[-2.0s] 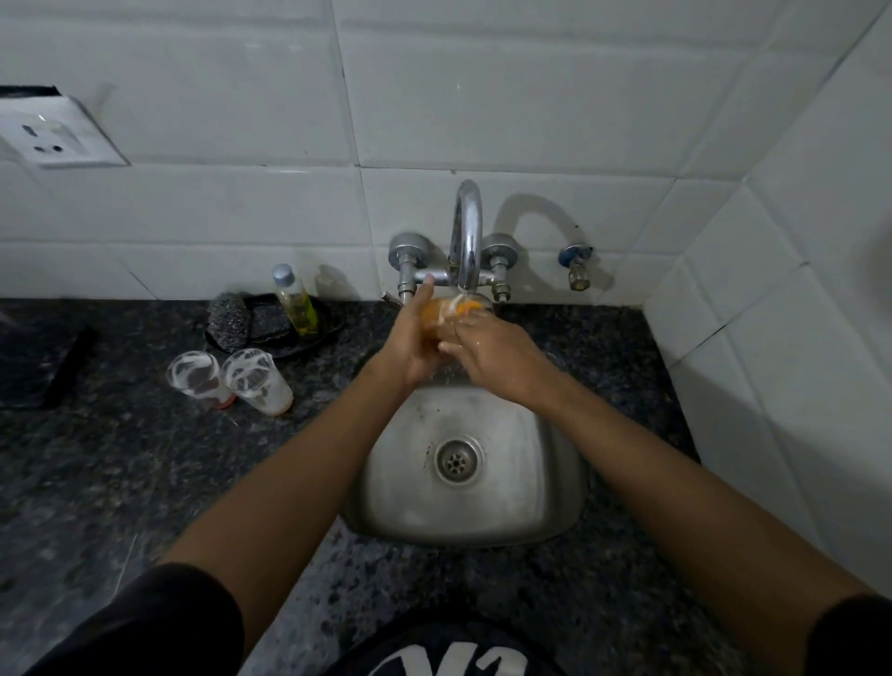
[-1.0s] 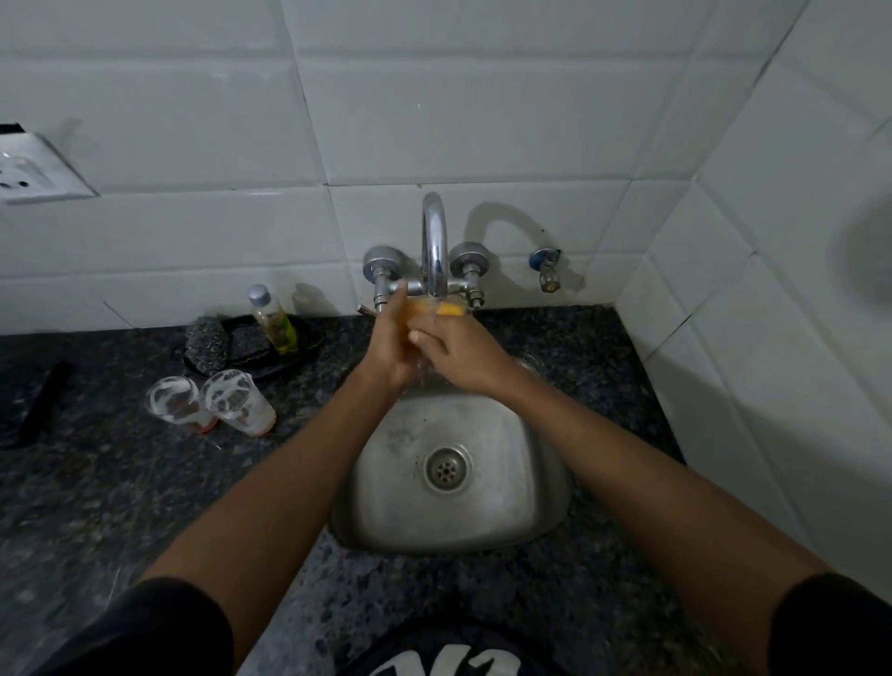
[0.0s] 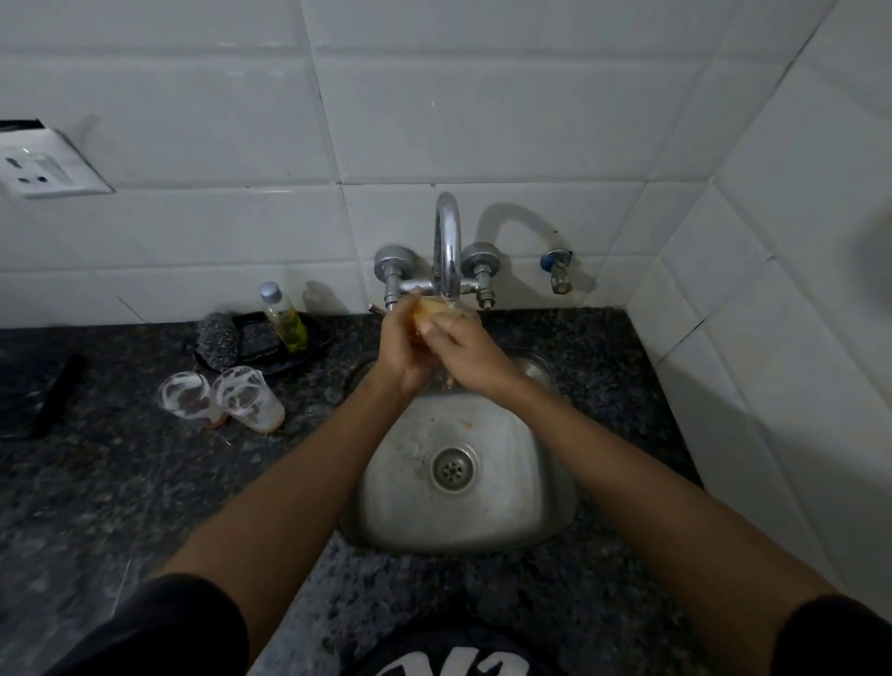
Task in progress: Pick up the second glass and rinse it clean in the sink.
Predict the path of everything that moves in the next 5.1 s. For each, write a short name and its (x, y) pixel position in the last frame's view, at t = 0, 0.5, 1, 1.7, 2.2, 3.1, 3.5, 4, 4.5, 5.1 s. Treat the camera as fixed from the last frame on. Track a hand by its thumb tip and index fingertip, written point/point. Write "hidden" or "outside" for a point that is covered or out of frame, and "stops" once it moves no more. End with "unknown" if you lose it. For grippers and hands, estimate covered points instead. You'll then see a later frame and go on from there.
clear drinking glass: (439, 314) (446, 318) (437, 323) (437, 342) (425, 319) (432, 343) (433, 337) (439, 339) (436, 333) (437, 327)
left hand: (430, 290)/(454, 302) (424, 284)/(453, 303) (425, 305)/(443, 317) (422, 304)/(409, 313) (428, 293)/(403, 290) (414, 306)/(442, 320) (416, 295)/(456, 309) (426, 300)/(450, 312) (419, 296)/(452, 307) (429, 297)/(457, 304)
right hand: (425, 322)/(416, 327) (428, 341)/(419, 340) (425, 332)/(413, 336) (472, 324)/(449, 352) (454, 354)/(454, 320) (446, 335)/(440, 314) (442, 331)/(432, 312) (441, 330)/(434, 311) (449, 321)/(444, 303) (441, 316)/(442, 310)

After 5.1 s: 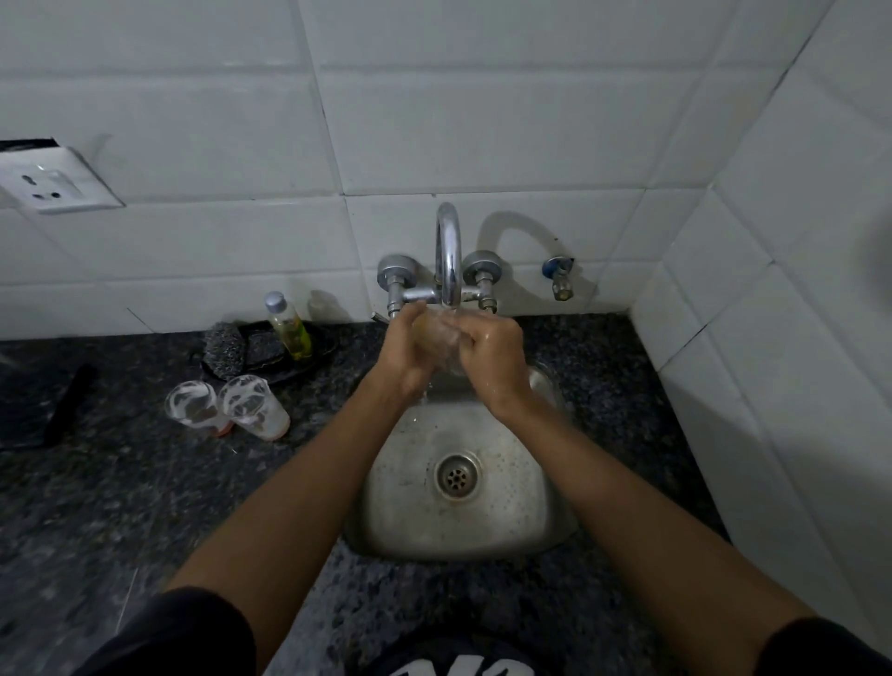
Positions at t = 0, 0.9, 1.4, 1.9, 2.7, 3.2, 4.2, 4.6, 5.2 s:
clear drinking glass: (439, 334) (442, 341) (444, 340) (442, 345) (469, 360) (469, 356) (466, 353) (466, 350) (476, 344)
left hand: (431, 305)/(458, 312) (431, 290)/(466, 312) (440, 298)/(446, 319) (420, 303)/(433, 304) (451, 367)/(460, 318) (450, 363)/(458, 325) (457, 368)/(456, 324) (453, 358)/(458, 319) (460, 354)/(460, 320)
right hand: (442, 324)/(444, 318) (439, 344)/(434, 318) (443, 337)/(447, 313) (454, 384)/(445, 363) (452, 385)/(465, 342) (450, 378)/(469, 337) (458, 384)/(462, 324) (453, 382)/(463, 319) (457, 365)/(481, 336)

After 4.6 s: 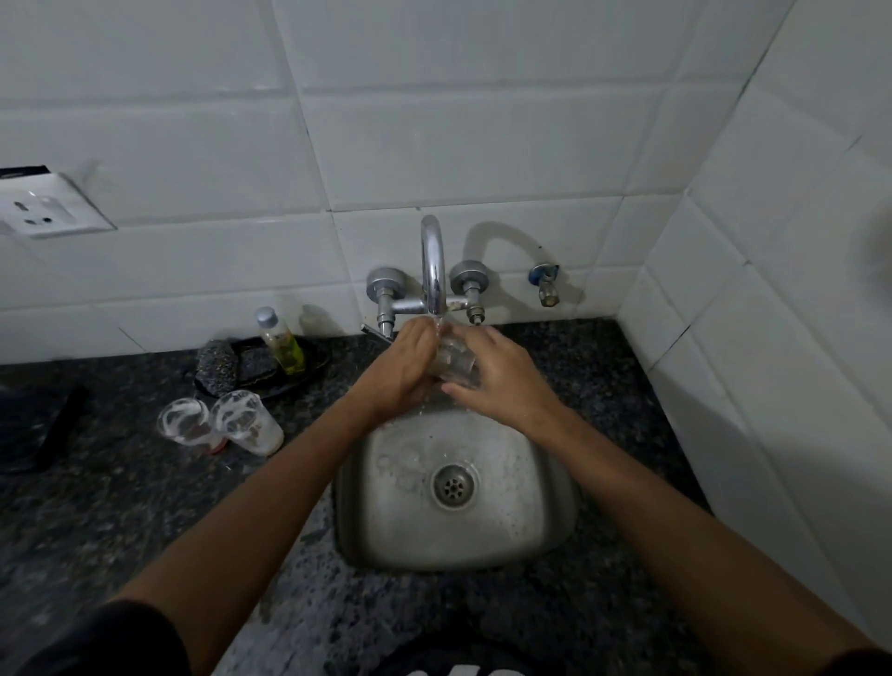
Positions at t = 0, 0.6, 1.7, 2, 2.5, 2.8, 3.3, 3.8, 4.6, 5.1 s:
clear drinking glass: (454, 358) (464, 351) (465, 358) (463, 355) (449, 367) (439, 359) (436, 365) (429, 355) (427, 350) (434, 367)
left hand: (442, 366)/(445, 328) (449, 362)/(448, 329) (454, 369)/(455, 333) (451, 365)/(447, 331) (431, 359)/(455, 352) (431, 345)/(453, 345) (435, 349)/(455, 354) (429, 351)/(448, 347) (424, 344)/(447, 337) (434, 347)/(454, 351)
right hand: (441, 390)/(450, 328) (445, 373)/(469, 344) (446, 368)/(470, 344) (441, 368)/(467, 334) (470, 386)/(438, 345) (451, 387)/(433, 327) (450, 380)/(441, 379) (432, 386)/(436, 360) (428, 377)/(435, 358) (451, 361)/(448, 363)

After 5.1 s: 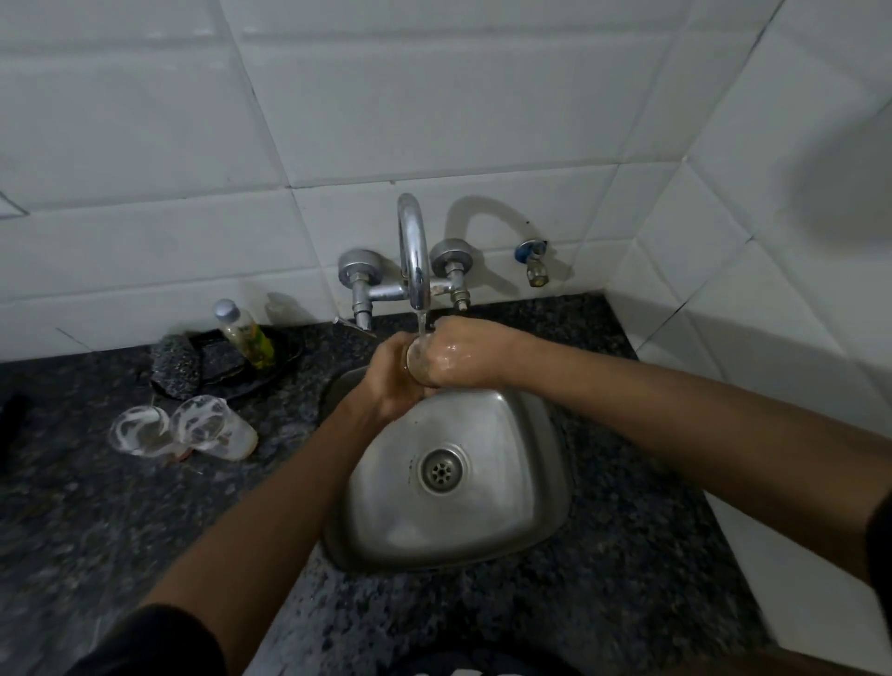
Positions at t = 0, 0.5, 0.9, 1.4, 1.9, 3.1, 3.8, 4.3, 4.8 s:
left hand: (417, 338)/(439, 342) (410, 332)/(423, 330) (421, 336)/(436, 343) (403, 332)/(438, 338) (413, 335)/(437, 345) (383, 328)/(390, 326) (362, 318)/(363, 317) (365, 322)/(358, 318) (378, 348)/(356, 325)
right hand: (437, 355)/(434, 357) (432, 364)/(431, 362) (441, 370)/(430, 367) (429, 362)/(416, 361) (439, 372)/(434, 377) (407, 400)/(430, 356) (412, 389)/(428, 339) (403, 395)/(424, 345) (402, 395)/(426, 341)

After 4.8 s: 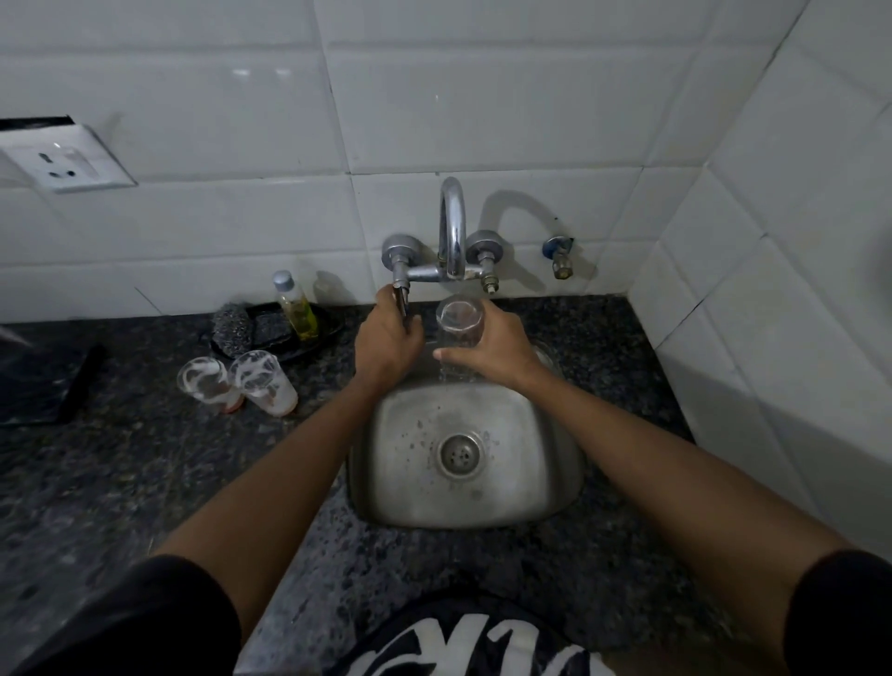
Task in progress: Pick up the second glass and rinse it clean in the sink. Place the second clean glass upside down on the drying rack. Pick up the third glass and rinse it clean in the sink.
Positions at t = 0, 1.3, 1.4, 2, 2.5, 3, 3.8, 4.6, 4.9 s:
clear drinking glass: (459, 332) (478, 318) (474, 326) (312, 342) (22, 369) outside outside outside outside
left hand: (413, 317)/(396, 296) (423, 330)/(401, 315) (425, 332)/(403, 316) (249, 374)/(239, 365) (18, 471)/outside (1, 483)/outside (3, 484)/outside (64, 461)/(28, 451) (186, 450)/(157, 433)
right hand: (433, 355)/(457, 312) (448, 336)/(482, 307) (446, 341)/(481, 309) (288, 368)/(310, 320) outside/(35, 353) outside outside (53, 379)/(54, 356) (167, 382)/(183, 349)

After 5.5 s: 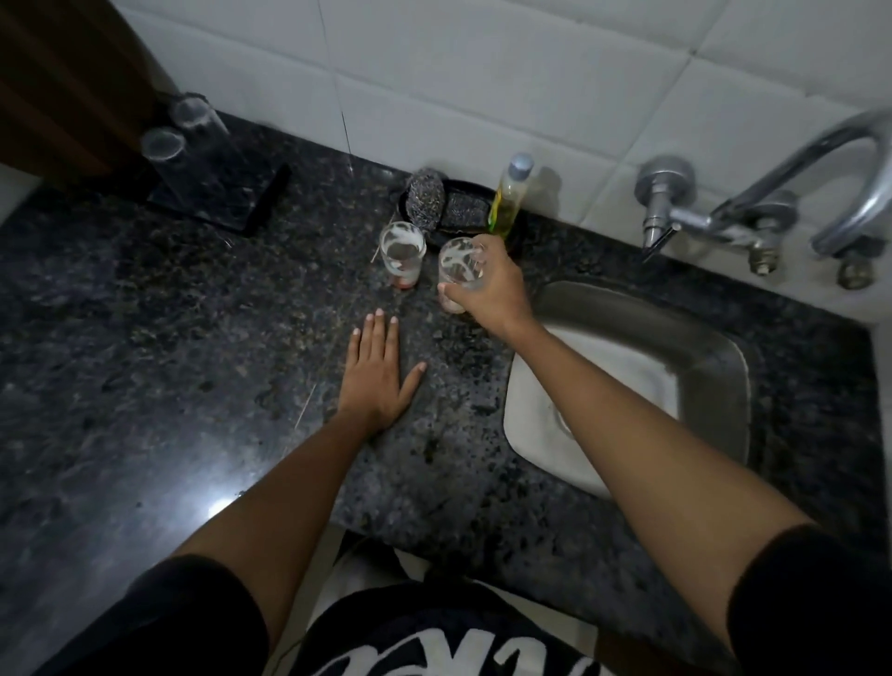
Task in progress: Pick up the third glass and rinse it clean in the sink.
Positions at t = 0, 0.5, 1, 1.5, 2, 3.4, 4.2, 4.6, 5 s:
clear drinking glass: (461, 272) (592, 323) (769, 305) (753, 279) (753, 284) (741, 280) (740, 284) stops
chrome tap lever handle: (659, 243) (659, 243) (662, 247) (654, 229) (652, 230) (693, 236) stops
left hand: (422, 359)/(387, 319) (527, 336)/(504, 292) (678, 259)/(647, 248) (660, 231)/(642, 259) (655, 233)/(654, 255) (709, 239)/(728, 271) (721, 239)/(737, 272) (715, 246)/(750, 284) (711, 247)/(750, 283)
right hand: (442, 289)/(475, 247) (566, 333)/(603, 303) (734, 303)/(792, 281) (722, 282)/(768, 252) (724, 288)/(765, 252) (738, 296)/(709, 284) (729, 309)/(705, 292) (719, 304)/(694, 288) (723, 295)/(696, 288)

